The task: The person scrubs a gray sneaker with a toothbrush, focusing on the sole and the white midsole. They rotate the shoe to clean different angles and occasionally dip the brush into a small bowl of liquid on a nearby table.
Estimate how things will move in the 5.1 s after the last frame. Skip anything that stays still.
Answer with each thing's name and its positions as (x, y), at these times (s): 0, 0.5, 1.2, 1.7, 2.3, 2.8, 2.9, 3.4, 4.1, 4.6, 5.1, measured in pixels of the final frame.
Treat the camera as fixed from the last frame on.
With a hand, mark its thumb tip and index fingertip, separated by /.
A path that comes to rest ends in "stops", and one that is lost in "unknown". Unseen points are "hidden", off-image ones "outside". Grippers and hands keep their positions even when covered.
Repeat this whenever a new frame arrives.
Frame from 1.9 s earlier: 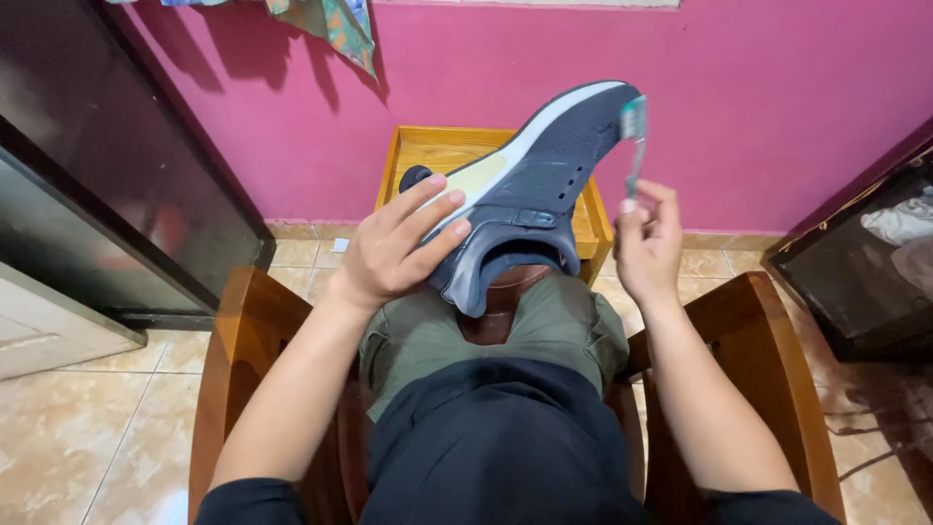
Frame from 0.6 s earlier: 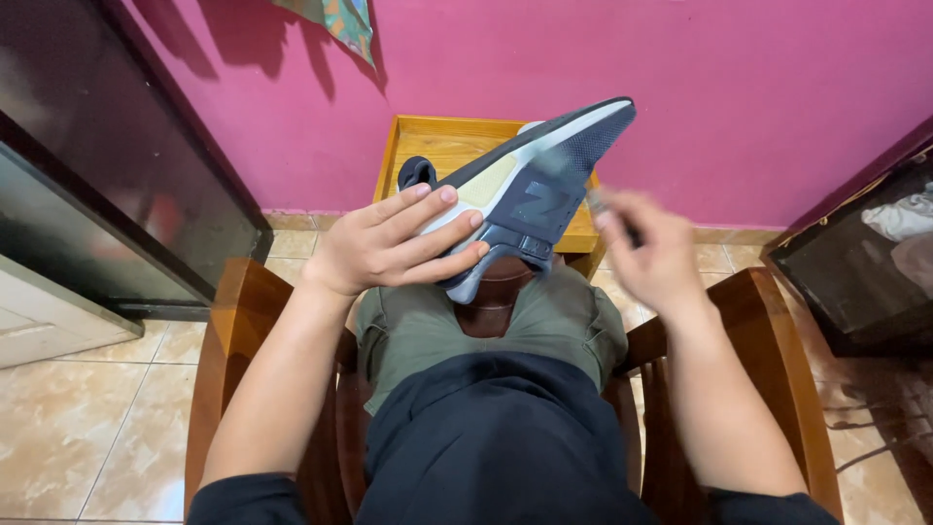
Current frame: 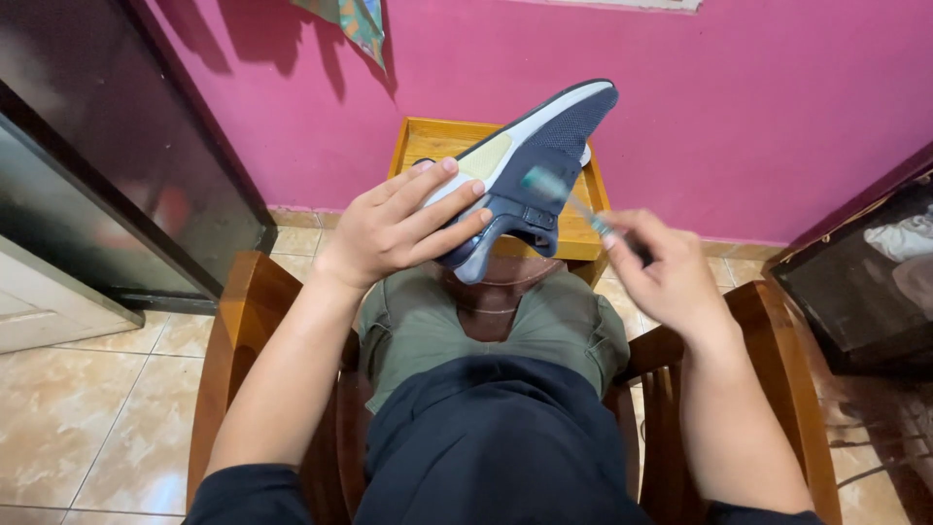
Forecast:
gray sneaker with white midsole: (518, 175) (510, 162) (513, 151) (514, 156) (516, 167) (516, 200) (515, 209) (528, 234) (538, 251) (547, 253) (548, 253)
teal toothbrush: (583, 211) (566, 214) (547, 240) (546, 255) (561, 252) (566, 252) (577, 234) (577, 267) (602, 253) (610, 245) (612, 240)
left hand: (463, 212)/(489, 210) (460, 202)/(480, 182) (456, 197)/(470, 177) (456, 195)/(472, 174) (466, 204)/(483, 182) (461, 240)/(485, 180) (473, 250)/(487, 188) (469, 279)/(515, 222) (492, 236)/(526, 235) (515, 248)/(539, 243) (514, 248)/(538, 243)
right hand: (608, 245)/(596, 222) (592, 248)/(580, 224) (569, 269)/(556, 250) (570, 271)/(555, 255) (591, 275)/(567, 259) (596, 273)/(574, 253) (608, 250)/(591, 232) (606, 253)/(591, 246) (632, 244)/(614, 234) (635, 235)/(626, 221) (634, 234)/(622, 218)

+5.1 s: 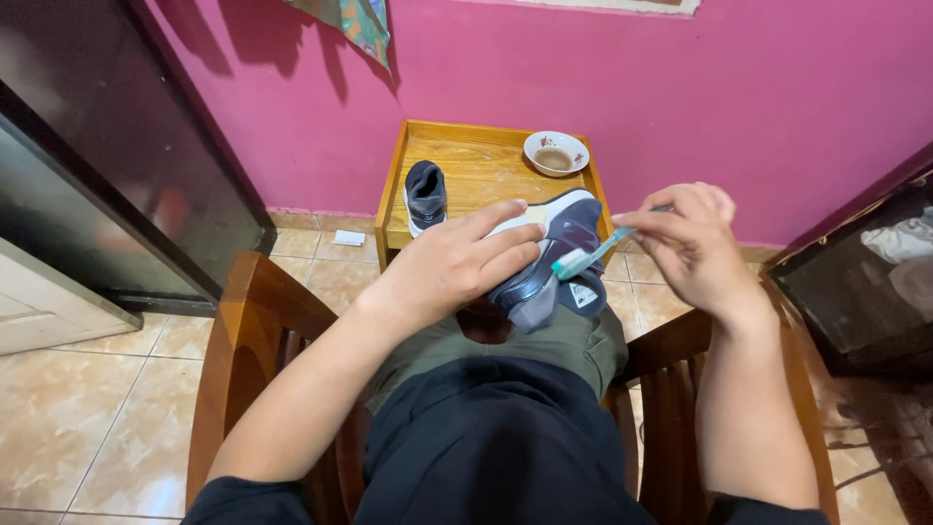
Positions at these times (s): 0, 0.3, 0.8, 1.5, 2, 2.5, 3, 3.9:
gray sneaker with white midsole: (547, 255) (547, 253) (533, 211) (535, 198) (545, 220) (514, 167) (509, 157) (506, 150)
teal toothbrush: (609, 244) (601, 246) (639, 186) (628, 199) (620, 210) (628, 190) (606, 184) (571, 215)
left hand: (513, 251)/(537, 246) (518, 265)/(529, 241) (512, 261)/(494, 196) (511, 245)/(490, 188) (529, 287)/(513, 206) (504, 236)/(453, 166) (488, 220)/(415, 145) (471, 207)/(401, 148)
right hand: (632, 237)/(619, 221) (624, 240)/(608, 224) (668, 208)/(654, 188) (654, 211)/(645, 189) (646, 216)/(635, 198) (640, 221)/(634, 195) (614, 226)/(608, 207) (575, 250)/(578, 225)

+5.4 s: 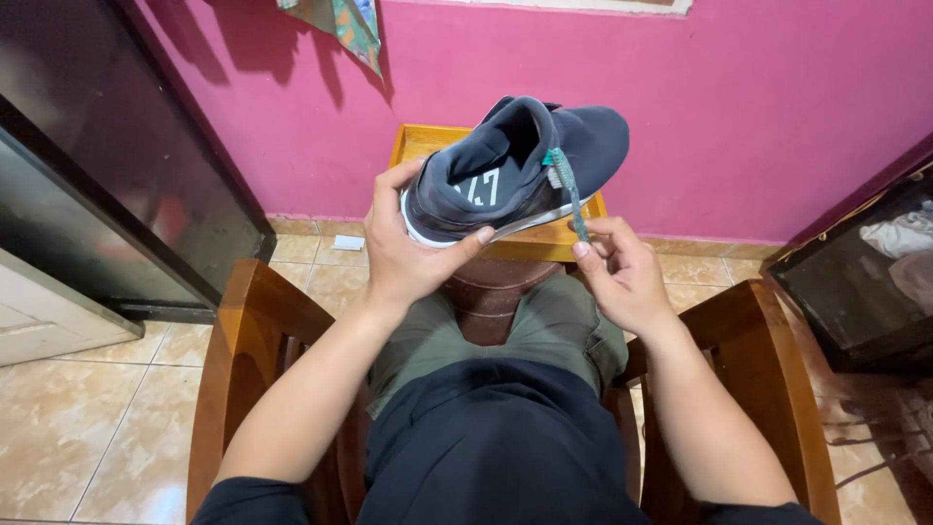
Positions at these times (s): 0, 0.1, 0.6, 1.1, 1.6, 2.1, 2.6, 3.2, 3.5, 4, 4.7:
gray sneaker with white midsole: (512, 171) (509, 172) (521, 193) (524, 230) (520, 226) (499, 152) (487, 145) (461, 184) (462, 199) (479, 213) (494, 226)
teal toothbrush: (574, 206) (589, 201) (638, 196) (624, 247) (609, 250) (630, 183) (544, 223) (502, 246) (497, 264) (555, 237) (556, 240)
left hand: (486, 231)/(419, 169) (489, 231)/(422, 167) (494, 268)/(441, 186) (479, 289)/(468, 196) (471, 294)/(464, 197) (474, 227)/(394, 144) (456, 200)/(383, 164) (431, 235)/(382, 214) (440, 241)/(390, 225) (459, 258)/(405, 228) (474, 271)/(423, 235)
right hand: (586, 245)/(579, 228) (596, 236)/(588, 217) (658, 206)/(654, 202) (650, 240)/(652, 261) (610, 250)/(617, 245) (655, 195)/(643, 201) (561, 254)/(554, 240) (520, 277)/(510, 258) (517, 289)/(504, 265) (565, 280)/(563, 248) (565, 277)/(561, 248)

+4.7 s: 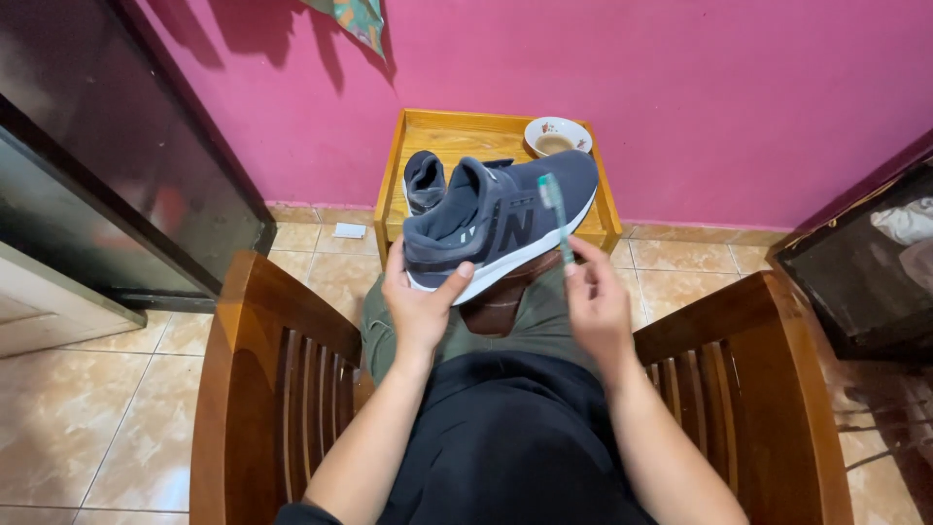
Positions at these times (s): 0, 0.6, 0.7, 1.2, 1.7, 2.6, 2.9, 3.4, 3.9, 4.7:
gray sneaker with white midsole: (499, 219) (494, 225) (493, 228) (510, 223) (558, 251) (500, 217) (499, 216) (499, 229) stops
teal toothbrush: (563, 233) (509, 272) (525, 261) (597, 245) (617, 235) (612, 216) (542, 279) (568, 240) (538, 270) (618, 217)
left hand: (479, 266)/(426, 228) (485, 274)/(428, 227) (491, 279)/(434, 226) (501, 293)/(453, 248) (545, 356)/(505, 289) (471, 285)/(455, 219) (470, 288)/(455, 225) (466, 283)/(455, 226) (467, 284)/(459, 231) (458, 289)/(455, 238)
right hand: (572, 271)/(568, 241) (523, 294)/(516, 269) (541, 290)/(536, 264) (569, 272)/(560, 277) (545, 289)/(550, 302) (633, 255)/(618, 223) (563, 292)/(547, 277) (592, 269)/(581, 245) (560, 290)/(545, 272) (631, 250)/(627, 221)

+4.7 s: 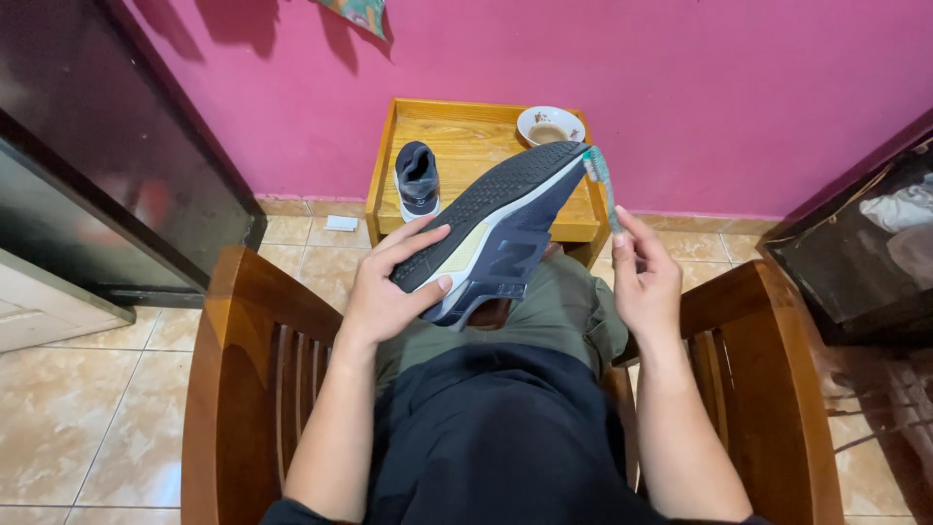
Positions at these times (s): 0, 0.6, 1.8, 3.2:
gray sneaker with white midsole: (493, 227) (495, 225) (497, 197) (502, 216)
teal toothbrush: (611, 207) (600, 212) (575, 219) (505, 285)
left hand: (450, 281)/(445, 230) (449, 285)/(445, 230) (471, 283)/(456, 281) (473, 277)/(482, 251)
right hand: (624, 240)/(619, 211) (617, 243)/(612, 214) (592, 256)/(589, 227) (517, 293)/(502, 279)

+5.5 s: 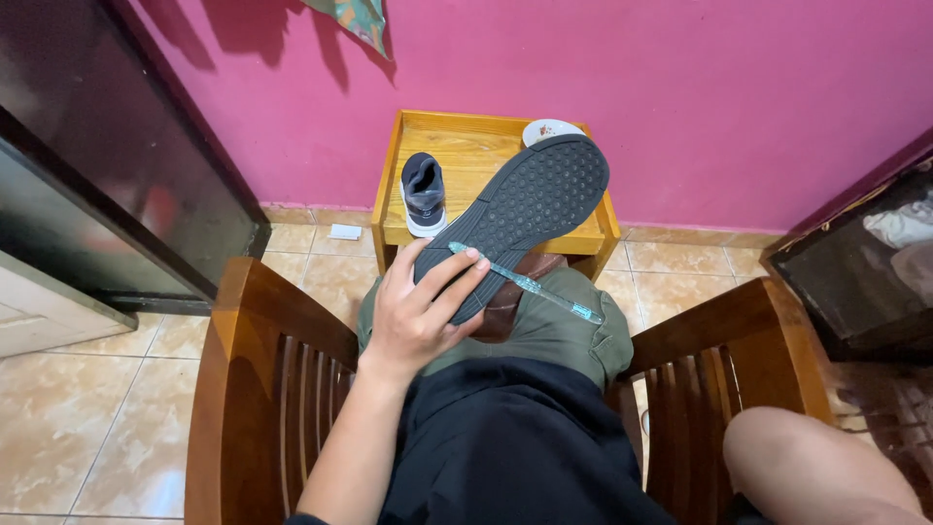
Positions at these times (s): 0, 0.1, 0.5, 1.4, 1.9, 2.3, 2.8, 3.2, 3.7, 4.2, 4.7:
gray sneaker with white midsole: (513, 219) (512, 218) (508, 219) (515, 221) (508, 215) (499, 205) (503, 211) (505, 217) (508, 220) (519, 229) (524, 232)
teal toothbrush: (526, 283) (524, 282) (517, 283) (525, 280) (587, 226) (566, 257) (589, 248) (596, 259) (600, 237) (564, 260) (599, 237)
left hand: (486, 304)/(491, 265) (486, 301)/(488, 265) (485, 303)/(483, 266) (485, 303)/(481, 275) (477, 300)/(482, 284) (470, 295)/(470, 286) (473, 299)/(476, 292) (474, 303)/(478, 294) (478, 307)/(484, 298) (483, 315)/(492, 304) (484, 321)/(497, 308)

